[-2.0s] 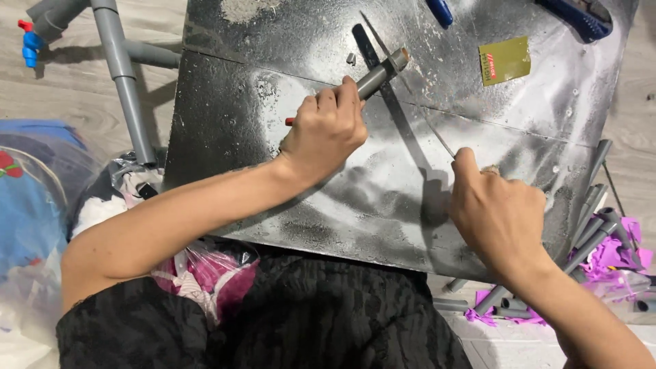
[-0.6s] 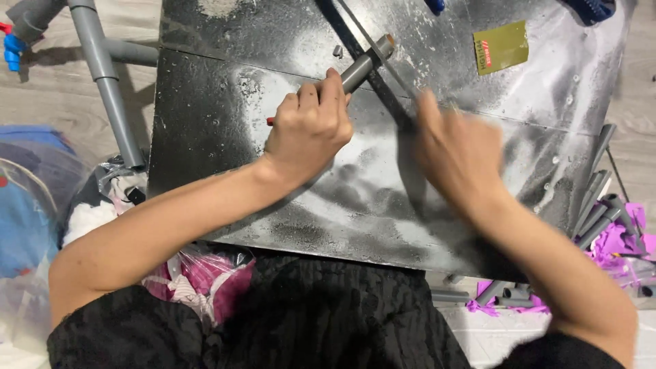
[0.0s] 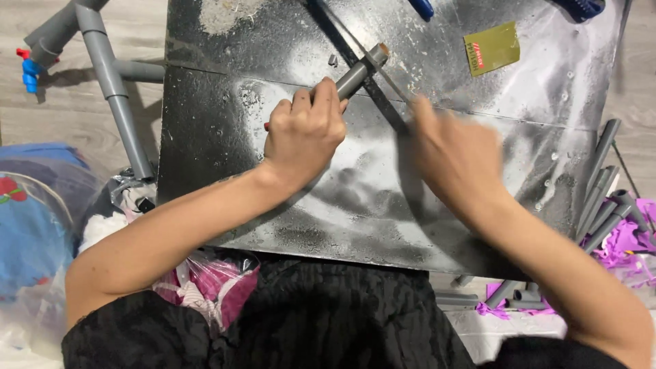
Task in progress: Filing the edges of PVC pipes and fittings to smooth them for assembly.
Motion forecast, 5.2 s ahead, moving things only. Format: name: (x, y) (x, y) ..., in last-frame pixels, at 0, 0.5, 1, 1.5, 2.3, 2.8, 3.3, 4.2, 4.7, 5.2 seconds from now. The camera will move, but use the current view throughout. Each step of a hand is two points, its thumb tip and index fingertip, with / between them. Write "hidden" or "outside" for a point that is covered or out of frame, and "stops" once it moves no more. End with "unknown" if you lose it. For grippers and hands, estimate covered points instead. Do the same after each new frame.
long thin metal saw blade: (369, 55) (392, 83) (393, 88) (380, 62) (400, 96) (387, 81) (380, 67) (401, 98) (400, 85) (386, 65)
left hand: (337, 95)/(324, 81) (334, 92)/(325, 78) (330, 90)/(324, 81) (330, 90)/(322, 83) (335, 91)/(327, 83) (334, 96)/(325, 91) (337, 98)/(330, 94) (336, 94)/(323, 93) (339, 92)/(324, 90) (338, 94)/(330, 84)
right hand: (427, 127)/(427, 124) (450, 163)/(452, 157) (449, 156)/(458, 148) (434, 139)/(442, 134) (436, 169)/(463, 165) (438, 158)/(449, 154) (429, 146)/(441, 131) (458, 177)/(463, 176) (444, 153)/(461, 163) (441, 143)/(447, 124)

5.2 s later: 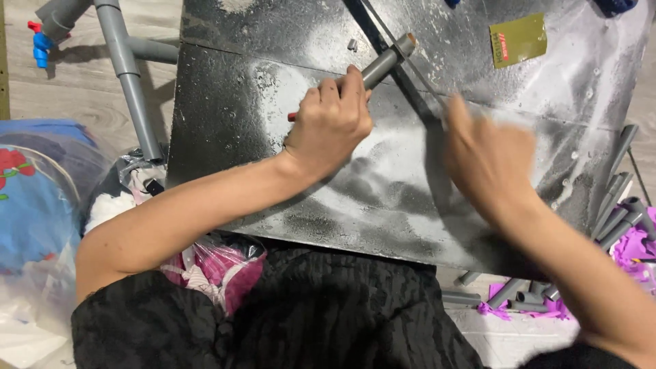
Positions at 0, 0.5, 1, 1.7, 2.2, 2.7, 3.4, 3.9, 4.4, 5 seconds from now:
gray PVC pipe with red-handled valve: (353, 89) (353, 91) (352, 91) (349, 87) (353, 90) (354, 86) (354, 97) (374, 92) (431, 87) (415, 84)
long thin metal saw blade: (402, 51) (381, 23) (380, 23) (416, 75) (423, 84) (424, 80) (392, 49) (405, 43) (446, 12) (440, 25)
left hand: (352, 81)/(344, 71) (351, 81)/(342, 73) (357, 83)/(342, 77) (350, 77)/(335, 73) (353, 75)/(335, 76) (354, 76)/(337, 77) (355, 87)/(344, 77) (357, 110)/(351, 57) (382, 154)/(419, 46) (398, 115)/(391, 63)
right hand: (458, 133)/(465, 112) (439, 102)/(450, 94) (435, 92)/(446, 101) (471, 151)/(477, 145) (461, 155)/(490, 168) (481, 158)/(488, 161) (446, 124)/(450, 124) (453, 114)/(459, 125) (475, 97)/(485, 112) (462, 107)/(464, 123)

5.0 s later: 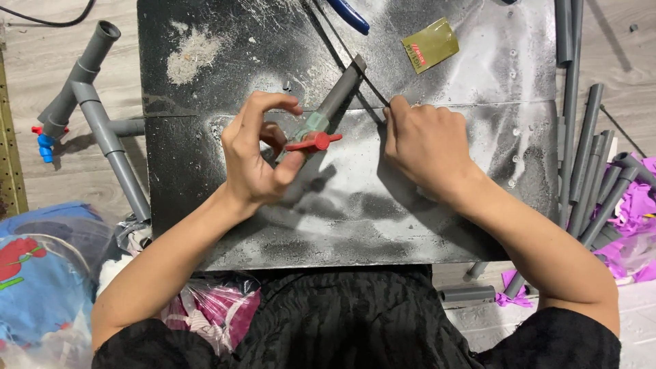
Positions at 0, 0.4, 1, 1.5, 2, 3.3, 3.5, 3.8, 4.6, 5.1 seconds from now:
gray PVC pipe with red-handled valve: (320, 119) (325, 120) (287, 131) (287, 122) (281, 134) (261, 130) (261, 129) (261, 131) (270, 136) (262, 135)
long thin metal saw blade: (346, 51) (348, 55) (321, 87) (328, 80) (324, 93) (294, 75) (319, 94) (316, 87) (303, 74) (322, 97)
left hand: (309, 152)/(298, 106) (331, 171)/(316, 136) (292, 152)/(290, 140) (296, 186)/(282, 80) (291, 154)/(302, 131) (272, 153)/(272, 138) (272, 152)/(273, 138) (270, 157)/(273, 142) (283, 157)/(282, 146) (284, 157)/(279, 148)
right hand: (392, 114)/(404, 126) (392, 108)/(405, 118) (384, 149)/(385, 145) (394, 154)/(397, 158) (397, 163)/(396, 164) (361, 135)/(361, 130) (391, 153)/(392, 151) (377, 149)/(378, 149) (367, 138)/(372, 136) (385, 160)/(395, 160)

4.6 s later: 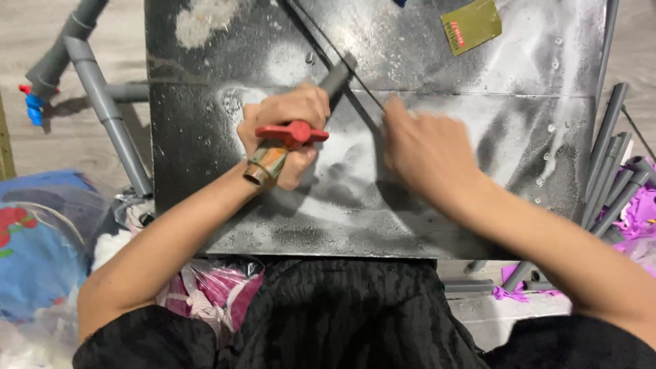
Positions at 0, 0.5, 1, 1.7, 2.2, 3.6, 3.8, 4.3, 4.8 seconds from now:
gray PVC pipe with red-handled valve: (304, 114) (296, 113) (295, 113) (299, 108) (299, 107) (290, 104) (294, 113) (291, 120) (283, 126)
long thin metal saw blade: (338, 53) (354, 80) (362, 88) (311, 29) (323, 39) (334, 55) (365, 99) (363, 103) (347, 88)
left hand: (316, 138)/(316, 127) (316, 138)/(311, 128) (304, 133)/(295, 108) (308, 141)/(306, 113) (296, 134)/(293, 117) (288, 124)/(283, 102) (296, 129)/(292, 106) (300, 141)/(297, 115) (302, 146)/(300, 133)
right hand: (397, 130)/(401, 129) (412, 155)/(421, 156) (421, 158)/(438, 161) (364, 83)/(375, 85) (383, 118)/(385, 116) (386, 123)/(402, 128) (418, 171)/(437, 173) (416, 172)/(435, 176) (401, 161)/(413, 161)

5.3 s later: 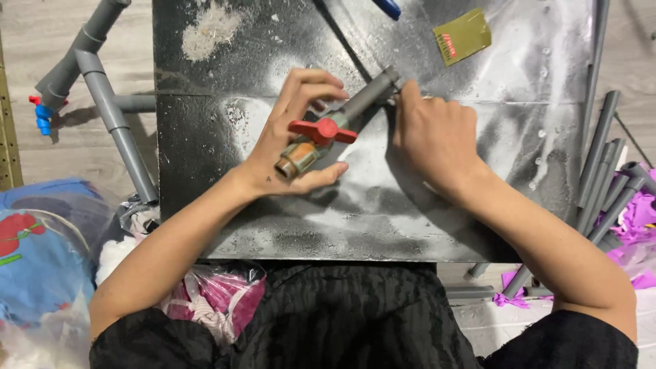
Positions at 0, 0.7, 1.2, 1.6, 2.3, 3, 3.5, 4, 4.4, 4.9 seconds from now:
gray PVC pipe with red-handled valve: (340, 119) (382, 123) (385, 143) (377, 139) (362, 147) (358, 156) (357, 153) (356, 158) (357, 158) (354, 150)
long thin metal saw blade: (359, 31) (409, 13) (431, 9) (369, 25) (307, 66) (309, 65) (305, 68) (306, 72) (313, 63) (315, 64)
left hand: (349, 162)/(347, 96) (377, 158)/(387, 114) (388, 176)/(387, 130) (370, 169)/(383, 127) (372, 151)/(381, 108) (363, 152)/(377, 108) (360, 149)/(371, 102) (365, 151)/(371, 105) (364, 150)/(367, 111) (369, 138)/(377, 112)
right hand: (401, 106)/(411, 112) (433, 96)/(434, 91) (429, 104)/(424, 102) (423, 97)/(425, 91) (401, 122)/(411, 101) (395, 138)/(398, 160) (390, 136)/(398, 137) (399, 127)/(399, 113) (396, 125)/(405, 125) (397, 113)/(408, 104)

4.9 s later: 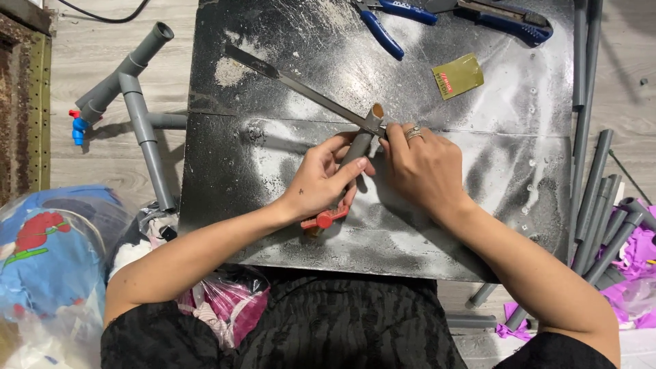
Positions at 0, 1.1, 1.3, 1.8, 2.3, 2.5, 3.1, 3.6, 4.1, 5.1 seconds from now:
gray PVC pipe with red-handled valve: (346, 169) (344, 181) (333, 172) (335, 180) (318, 174) (284, 149) (313, 164) (326, 173) (288, 142) (300, 153)
long thin metal saw blade: (312, 94) (330, 99) (322, 100) (312, 98) (299, 103) (313, 102) (315, 96) (311, 97) (328, 101) (340, 108)
left hand: (359, 158)/(367, 135) (354, 151)/(360, 160) (343, 139)/(350, 156) (340, 147)/(347, 160) (317, 136)/(329, 149) (299, 126)/(313, 140) (316, 130)/(327, 146) (331, 140)/(340, 156) (306, 126)/(316, 136) (309, 130)/(324, 140)
right hand: (385, 136)/(395, 128) (408, 154)/(413, 159) (402, 153)/(408, 158) (407, 154)/(406, 156) (399, 147)/(397, 150) (400, 149)/(398, 152) (409, 152)/(406, 155) (397, 145)/(401, 157) (412, 154)/(413, 163) (423, 152)/(423, 153)

